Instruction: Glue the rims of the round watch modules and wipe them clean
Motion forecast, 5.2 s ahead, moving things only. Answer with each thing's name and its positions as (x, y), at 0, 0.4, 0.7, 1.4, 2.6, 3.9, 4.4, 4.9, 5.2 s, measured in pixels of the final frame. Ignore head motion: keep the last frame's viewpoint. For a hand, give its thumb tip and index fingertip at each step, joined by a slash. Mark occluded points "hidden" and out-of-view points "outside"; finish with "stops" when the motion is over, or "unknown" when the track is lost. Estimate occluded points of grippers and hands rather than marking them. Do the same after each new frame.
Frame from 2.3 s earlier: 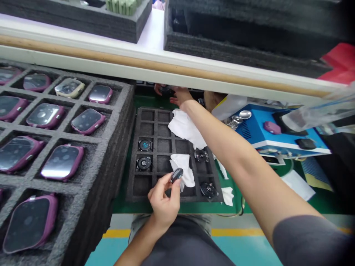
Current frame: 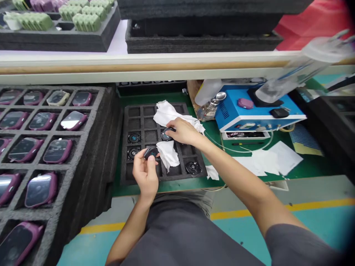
round black watch module: (151, 153) (155, 156) hidden hidden (169, 164) (162, 166) (158, 166) (154, 166) (146, 168)
small white wipe: (168, 154) (168, 157) (157, 156) (160, 158) (181, 155) (179, 153) (166, 163) (176, 156) (165, 169)
left hand: (151, 155)/(148, 150) (156, 161)/(154, 154) (157, 164)/(157, 154) (159, 164)/(159, 156) (172, 172)/(169, 159) (163, 168)/(162, 158) (163, 169)/(161, 161) (159, 169)/(152, 165) (162, 171)/(158, 167)
right hand: (168, 132)/(167, 127) (168, 155)/(168, 158) (157, 156)/(155, 155) (160, 155)/(157, 154) (182, 153)/(179, 155) (187, 156)/(178, 160) (169, 161)/(167, 163) (178, 153)/(173, 144) (166, 163)/(163, 164)

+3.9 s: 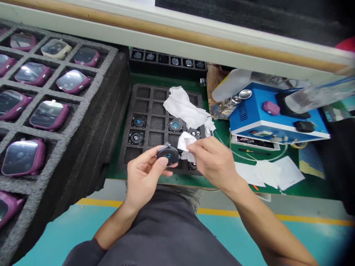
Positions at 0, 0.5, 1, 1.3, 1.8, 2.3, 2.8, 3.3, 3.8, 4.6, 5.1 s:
round black watch module: (168, 155) (164, 155) (159, 153) (148, 154) (135, 154) (135, 151) stops
round black watch module: hidden hidden hidden hidden hidden hidden (178, 121) (190, 117) (180, 120) (195, 119) (169, 124)
small white wipe: (186, 146) (172, 153) (184, 147) (169, 159) (152, 152) (172, 158) stops
glue syringe: (213, 143) (213, 143) (213, 143) (213, 143) (213, 143) (213, 143) (214, 139) (238, 132) (234, 120) (282, 128) (288, 122)
large white cloth: (184, 109) (184, 109) (184, 109) (184, 109) (184, 109) (184, 109) (184, 109) (184, 109) (184, 109) (184, 109) (181, 99)
left hand: (169, 158)/(168, 147) (169, 158)/(167, 150) (165, 158)/(157, 152) (166, 161)/(162, 156) (140, 153)/(134, 144) (173, 133)/(168, 123) (179, 125)/(177, 119) (196, 120)/(186, 110) (185, 121)/(177, 114) (203, 125)/(191, 113) (178, 124)/(166, 117)
right hand: (196, 150)/(185, 152) (179, 151)/(177, 153) (189, 144)/(184, 134) (173, 153)/(169, 153) (159, 159)/(156, 155) (216, 145)/(214, 138) (217, 145)/(219, 138) (236, 128)/(232, 129) (246, 111)/(230, 118) (306, 126)/(283, 120) (190, 101)/(190, 100)

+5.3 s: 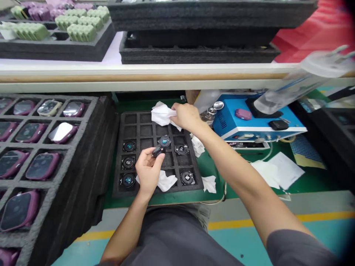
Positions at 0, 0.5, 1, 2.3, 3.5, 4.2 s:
round black watch module: (158, 151) (176, 148) (172, 149) (173, 153) stops
glue syringe: (252, 131) (243, 125) (190, 150) (187, 151) (186, 152) (184, 152)
left hand: (163, 154)/(156, 151) (181, 151)/(175, 146) (179, 152)/(172, 147) (179, 155)/(176, 148) stops
right hand: (172, 117)/(174, 110) (238, 123)/(229, 120) (181, 150)/(180, 151) (181, 152)/(179, 151) (181, 151)/(179, 152) (179, 150)/(179, 152)

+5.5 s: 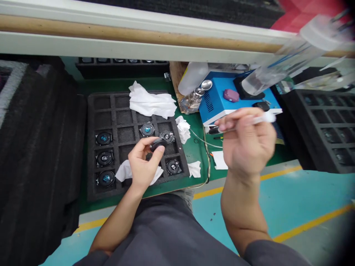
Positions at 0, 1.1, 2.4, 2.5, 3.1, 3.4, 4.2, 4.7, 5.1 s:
round black watch module: (158, 144) (162, 151) (164, 150) stops
glue syringe: (247, 122) (204, 138) (205, 135) (206, 135) (211, 134) (213, 135) (218, 134) stops
left hand: (163, 146)/(160, 140) (167, 153)/(169, 146) (168, 153)/(168, 146) (168, 153)/(168, 147) (168, 153)/(167, 147) stops
right hand: (243, 116)/(229, 124) (233, 106)/(222, 148) (239, 108)/(224, 139) (237, 109)/(224, 139) (269, 110)/(228, 139) (271, 104)/(231, 139) (280, 107)/(235, 139) (278, 111)/(238, 139) (274, 109)/(239, 139)

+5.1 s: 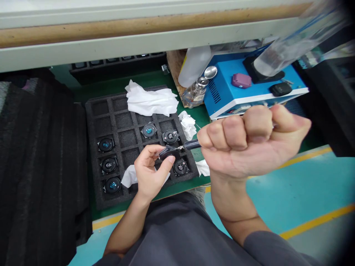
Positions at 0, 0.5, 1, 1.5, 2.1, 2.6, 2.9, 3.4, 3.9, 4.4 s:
glue syringe: (231, 136) (235, 134) (228, 135) (222, 134) (226, 134) (227, 135) (228, 135) (230, 135) stops
right hand: (309, 102)/(256, 140) (308, 103)/(259, 140) (283, 106)/(252, 142) (276, 109)/(245, 141) (299, 116)/(248, 140) (295, 105)/(252, 140) (294, 112)/(252, 140) (295, 115)/(250, 141) (282, 116)/(254, 140) (280, 115)/(252, 140)

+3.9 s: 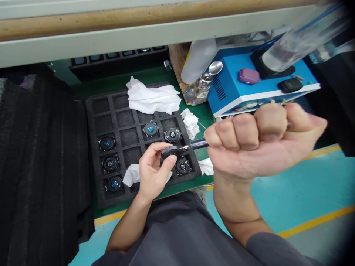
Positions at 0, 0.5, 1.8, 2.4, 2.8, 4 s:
glue syringe: (239, 134) (239, 135) (229, 136) (236, 137) (240, 137) (246, 137)
right hand: (300, 114)/(263, 140) (297, 113)/(261, 139) (272, 101)/(258, 140) (290, 105)/(265, 140) (333, 112)/(268, 140) (332, 102)/(270, 145)

